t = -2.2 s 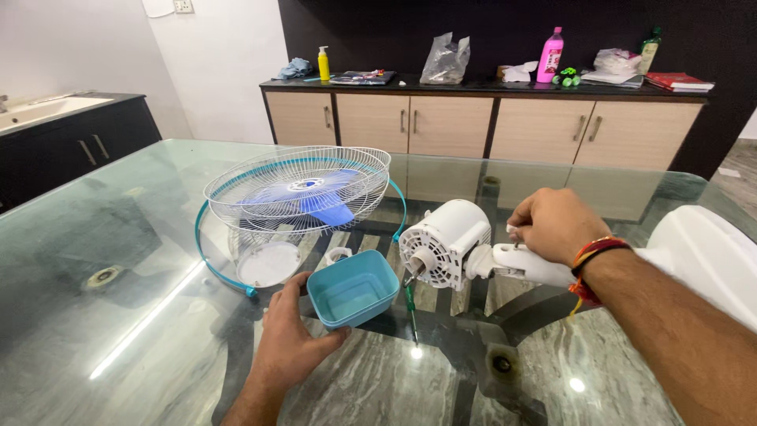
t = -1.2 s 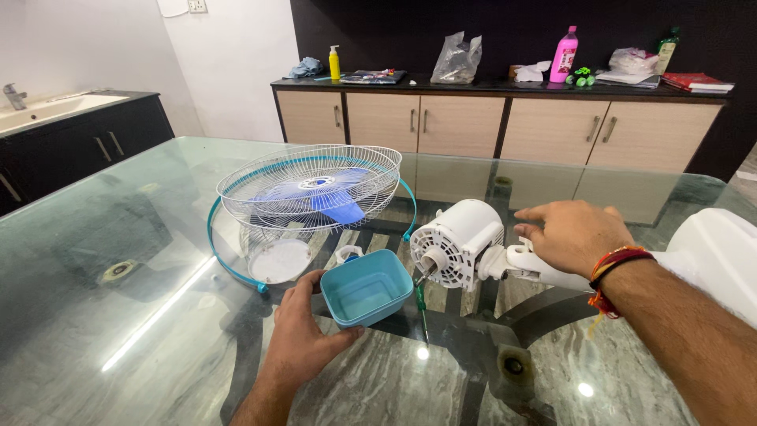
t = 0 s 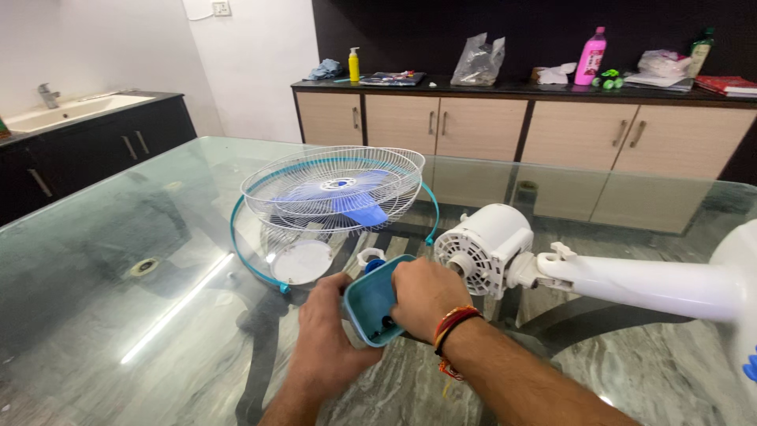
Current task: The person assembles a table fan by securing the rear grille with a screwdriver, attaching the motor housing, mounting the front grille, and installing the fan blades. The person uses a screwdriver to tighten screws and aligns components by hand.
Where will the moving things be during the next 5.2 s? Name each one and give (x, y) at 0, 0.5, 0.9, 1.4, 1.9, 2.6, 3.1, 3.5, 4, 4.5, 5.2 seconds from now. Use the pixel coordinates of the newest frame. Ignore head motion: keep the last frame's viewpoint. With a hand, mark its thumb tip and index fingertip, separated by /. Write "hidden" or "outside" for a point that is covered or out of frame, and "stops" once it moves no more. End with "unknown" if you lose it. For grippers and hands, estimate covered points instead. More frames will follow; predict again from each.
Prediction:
teal plastic tub: (374, 303) (378, 285) stops
small metal bolt: hidden (545, 244) (542, 251) (539, 257) (534, 257) hidden hidden hidden hidden (555, 266) (555, 261)
left hand: (380, 348)/(348, 276) (380, 301)/(341, 260) (538, 299)/(533, 296) (513, 263)/(535, 266) (511, 262)/(524, 264) (508, 261)/(533, 260) (518, 267)/(553, 269) (522, 269)/(557, 271) (528, 273)/(556, 275) (523, 268)/(545, 276) (532, 266)/(539, 270)
right hand: (403, 307)/(406, 299) (551, 239)/(549, 239) (548, 247)/(545, 246) (545, 248)/(553, 241) (536, 249)/(537, 252) (534, 260)/(539, 256) (546, 259)/(543, 253) (548, 265)/(557, 251) (542, 263)/(561, 258) (554, 260)/(552, 264) (549, 251)/(541, 256)

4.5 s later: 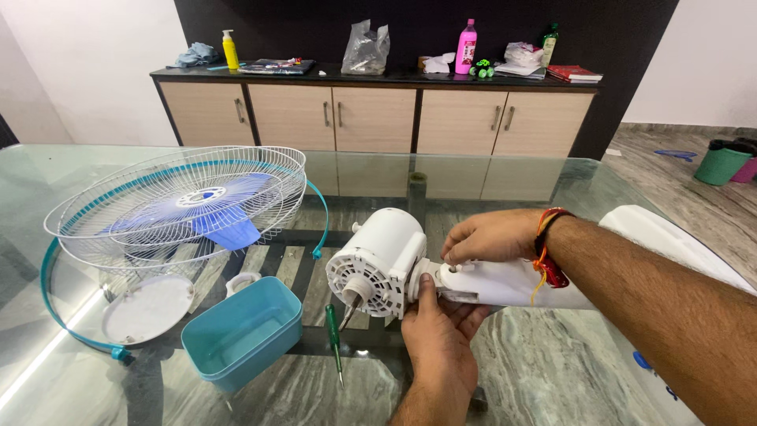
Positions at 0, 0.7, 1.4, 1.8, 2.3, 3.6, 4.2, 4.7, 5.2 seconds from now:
white fan motor and stand: (503, 284) (498, 280) (502, 280) (504, 280) (506, 285) (508, 281) (502, 269) (500, 263) (510, 274)
small metal bolt: (452, 266) (452, 260) (457, 261) (456, 257) (459, 261) hidden (460, 252) stops
left hand: (422, 274)/(444, 277) (430, 271)/(438, 271) (435, 272)/(448, 272) (435, 271)/(446, 270) (438, 270)/(447, 268) (449, 271)/(461, 268) (438, 269)/(449, 264) (428, 262)/(459, 261) (440, 265)/(463, 262)
right hand: (449, 262)/(450, 264) (445, 252)/(440, 256) (449, 260)/(448, 261) (446, 247)/(456, 246) (456, 254)/(450, 246) (463, 263)/(463, 253) (486, 296)/(447, 231) (482, 290)/(450, 237) (470, 254)/(457, 238)

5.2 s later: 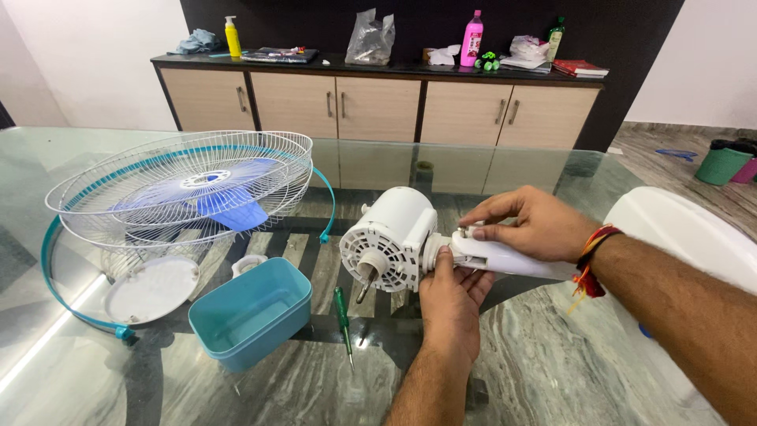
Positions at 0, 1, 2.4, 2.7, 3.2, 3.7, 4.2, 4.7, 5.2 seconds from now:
small metal bolt: (465, 232) (464, 236) (456, 237) (458, 235) (459, 237) (458, 243) (458, 244) (460, 243) (449, 241)
left hand: (440, 248)/(462, 247) (444, 248)/(465, 248) (434, 251)/(464, 252) (438, 254)/(462, 253) (433, 250)/(463, 252) (437, 252)/(464, 254) (440, 256)/(463, 260) (442, 260)/(466, 260) (413, 252)/(442, 254)
right hand: (470, 237)/(457, 222) (456, 229)/(453, 227) (446, 224)/(469, 245) (448, 224)/(470, 242) (451, 226)/(470, 251) (450, 235)/(468, 254) (450, 235)/(465, 252) (449, 238)/(458, 253) (436, 231)/(451, 250)

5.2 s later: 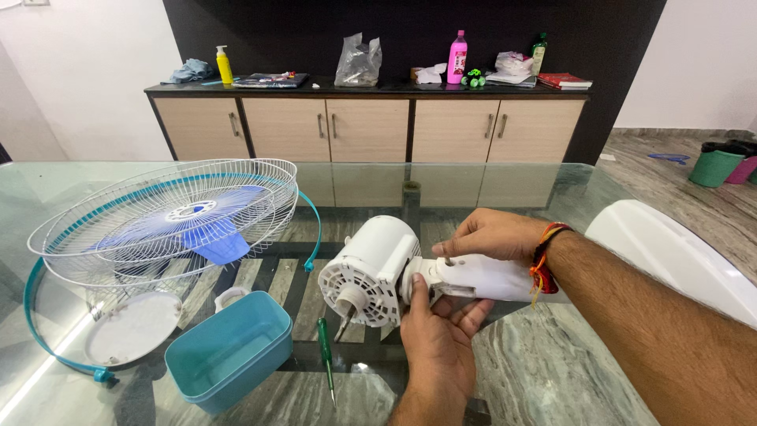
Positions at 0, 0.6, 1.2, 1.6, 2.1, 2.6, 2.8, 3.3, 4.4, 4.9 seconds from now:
white fan motor and stand: (497, 279) (494, 282) (495, 287) (495, 286) (496, 286) (498, 284) (499, 284) (502, 281) (555, 242) (548, 240)
small metal bolt: (448, 260) (451, 265) (449, 270) (450, 270) (449, 268) (451, 265) (452, 263) (454, 258) hidden (456, 274)
left hand: (412, 274)/(442, 274) (428, 279)/(447, 279) (427, 280)/(450, 280) (426, 281)/(450, 281) (429, 279)/(452, 278) (429, 273)/(445, 272) (433, 272)/(450, 272) (435, 270)/(447, 270) (432, 280)/(444, 271) (437, 280)/(445, 272)
right hand: (435, 251)/(452, 269) (439, 261)/(441, 268) (443, 267)/(448, 272) (438, 269)/(446, 271) (434, 262)/(440, 263) (449, 260)/(446, 261) (450, 260)/(445, 257) (454, 251)/(442, 250) (452, 315)/(442, 262) (482, 267)/(486, 254)

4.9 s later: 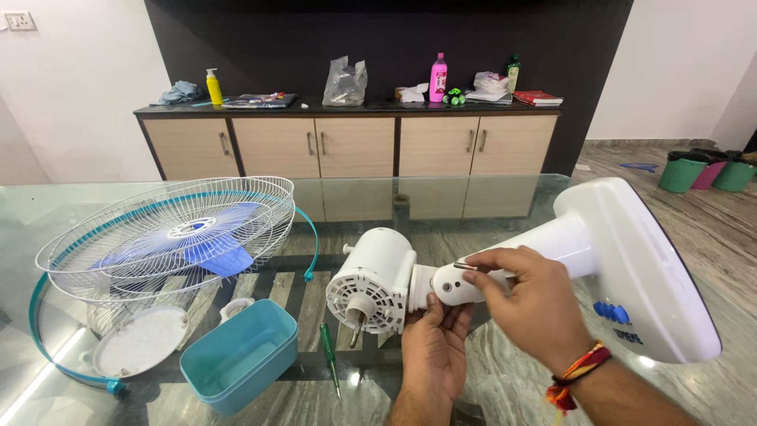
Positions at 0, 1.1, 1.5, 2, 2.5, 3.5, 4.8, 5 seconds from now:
white fan motor and stand: (528, 251) (496, 274) (490, 270) (506, 248) (508, 245) (510, 247) (506, 267) (502, 268)
white wing knob screw: (466, 266) (510, 250) (504, 282) (496, 321) (492, 321) hidden (461, 247) (471, 260)
right hand: (470, 277)/(472, 266) (491, 260)/(490, 253) (502, 312)/(503, 300) (489, 312)/(496, 295) (482, 310)/(494, 299) (451, 297)/(449, 291) (439, 271)/(436, 254) (470, 261)/(441, 251)

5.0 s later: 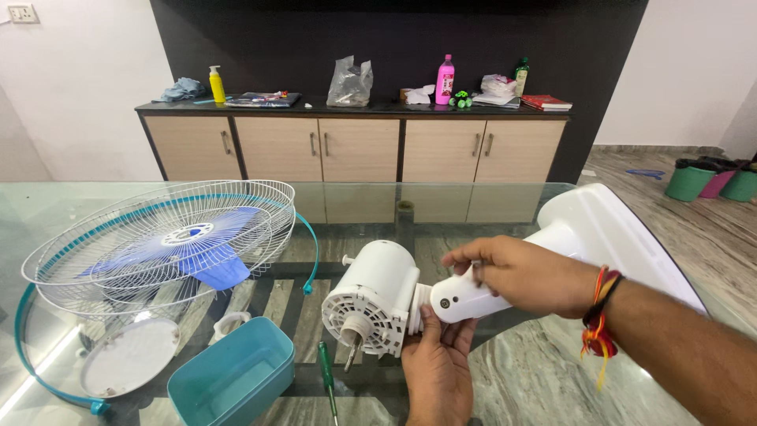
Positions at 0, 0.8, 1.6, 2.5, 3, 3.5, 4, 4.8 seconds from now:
white fan motor and stand: (509, 284) (529, 258) (515, 273) (505, 274) (508, 273) (510, 278) (517, 264) (503, 278)
white wing knob screw: (477, 276) (459, 291) (466, 291) (459, 289) (460, 291) (457, 295) stops
right hand: (475, 277)/(444, 264) (456, 306)/(446, 290) (492, 307)/(439, 275) (500, 290)/(478, 292) (488, 296)/(440, 275) (499, 296)/(451, 279) (475, 303)/(426, 288) (468, 299)/(445, 298)

